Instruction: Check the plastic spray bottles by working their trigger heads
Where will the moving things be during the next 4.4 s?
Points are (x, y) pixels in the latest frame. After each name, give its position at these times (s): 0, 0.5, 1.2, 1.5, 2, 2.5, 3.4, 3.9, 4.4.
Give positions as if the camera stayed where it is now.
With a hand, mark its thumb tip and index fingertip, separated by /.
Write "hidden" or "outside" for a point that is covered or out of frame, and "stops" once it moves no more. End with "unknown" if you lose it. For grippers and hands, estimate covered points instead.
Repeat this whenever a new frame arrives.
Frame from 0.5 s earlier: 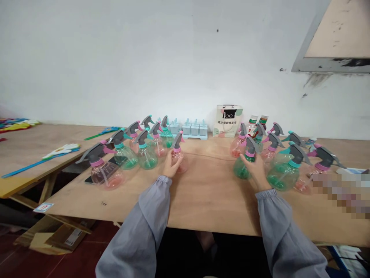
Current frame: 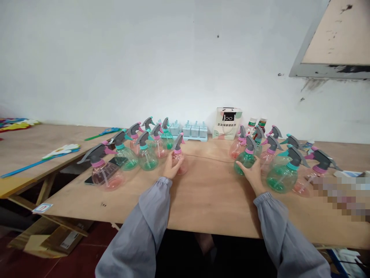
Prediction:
pink spray bottle: hidden (181, 159) (209, 174) (215, 172) (212, 175) (208, 178) (207, 182) (207, 182) hidden
pale green spray bottle with teal collar: (148, 155) (148, 155) (148, 155) (145, 153) (169, 159) (178, 160) stops

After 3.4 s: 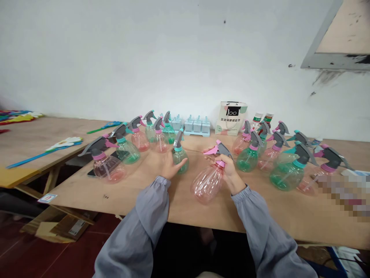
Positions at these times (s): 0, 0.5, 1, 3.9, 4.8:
pink spray bottle: (209, 178) (209, 179) hidden (262, 172) (262, 172)
pale green spray bottle with teal collar: (180, 156) (180, 156) (180, 156) (201, 170) (197, 187)
pink spray bottle: (161, 139) (161, 139) (161, 139) (176, 156) (178, 157)

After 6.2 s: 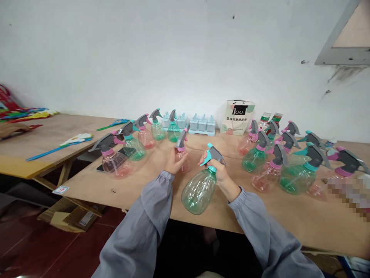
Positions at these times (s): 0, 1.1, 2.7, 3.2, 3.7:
pale green spray bottle with teal collar: (201, 187) (222, 156) (230, 139) stops
pink spray bottle: (183, 157) (183, 156) (198, 161) (205, 166) (205, 167)
left hand: (187, 155)/(182, 149) (187, 155)/(183, 148) (200, 165)/(195, 152) unknown
right hand: (206, 163)/(204, 160) (221, 142)/(220, 139) (196, 156)/(207, 138) (203, 151)/(199, 141) (201, 154)/(196, 147)

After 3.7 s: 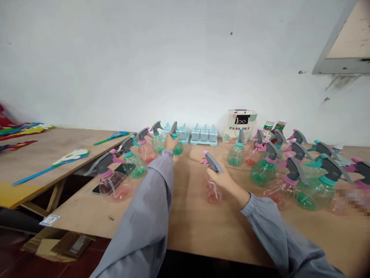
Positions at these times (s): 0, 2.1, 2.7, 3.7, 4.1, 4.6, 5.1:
pink spray bottle: (213, 184) (214, 199) (226, 187) (246, 168) (250, 176) stops
green spray bottle with teal collar: (176, 142) (178, 173) (179, 174) (179, 174) (190, 174) (208, 191) (210, 192)
pink spray bottle: (113, 181) (113, 181) (113, 181) (113, 181) (113, 181) (113, 181) (139, 174)
left hand: (179, 137)/(172, 133) (180, 168)/(177, 160) (180, 168)/(177, 160) (180, 168)/(178, 159) (193, 177)/(188, 162) (173, 177)/(163, 166) (147, 172)/(137, 167)
right hand: (208, 169)/(202, 162) (214, 165)/(212, 162) (222, 160)/(221, 157) (237, 161)/(251, 157) (226, 178)/(234, 168) (201, 172)/(201, 159) (202, 171)/(201, 162)

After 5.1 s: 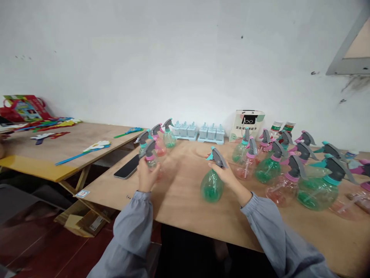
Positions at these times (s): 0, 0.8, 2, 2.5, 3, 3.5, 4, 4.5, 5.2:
green spray bottle with teal collar: (213, 181) (213, 184) (213, 184) (247, 184) (250, 184) stops
pink spray bottle: (151, 164) (183, 162) (184, 161) (183, 160) (182, 160) (182, 161) (185, 162) (198, 171) (198, 176)
left hand: (159, 162)/(150, 157) (189, 159)/(183, 155) (189, 160)/(184, 156) (189, 160)/(183, 156) (189, 160)/(183, 155) (189, 160)/(183, 156) (182, 158)/(186, 158) (196, 171)/(194, 167) (155, 148)/(137, 143)
right hand: (207, 163)/(206, 156) (216, 164)/(214, 160) (217, 163)/(215, 161) (244, 165)/(243, 159) (252, 166)/(269, 162) (256, 166)/(268, 162) (228, 202)/(238, 204) (187, 160)/(199, 146) (190, 161)/(191, 149)

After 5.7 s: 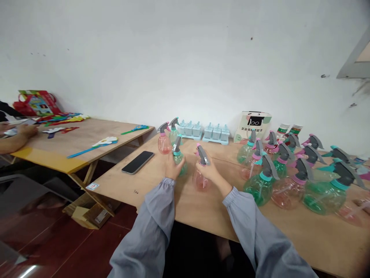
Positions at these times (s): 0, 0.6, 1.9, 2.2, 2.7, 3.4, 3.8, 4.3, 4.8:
pink spray bottle: (203, 173) (202, 175) (192, 174) (194, 178) (195, 181) (195, 180) (195, 176) (197, 177) (200, 175)
right hand: (197, 164)/(194, 149) (190, 165)/(194, 151) (193, 148)/(192, 143) (197, 147)/(195, 146) (198, 157)/(192, 148) (202, 156)/(202, 151) stops

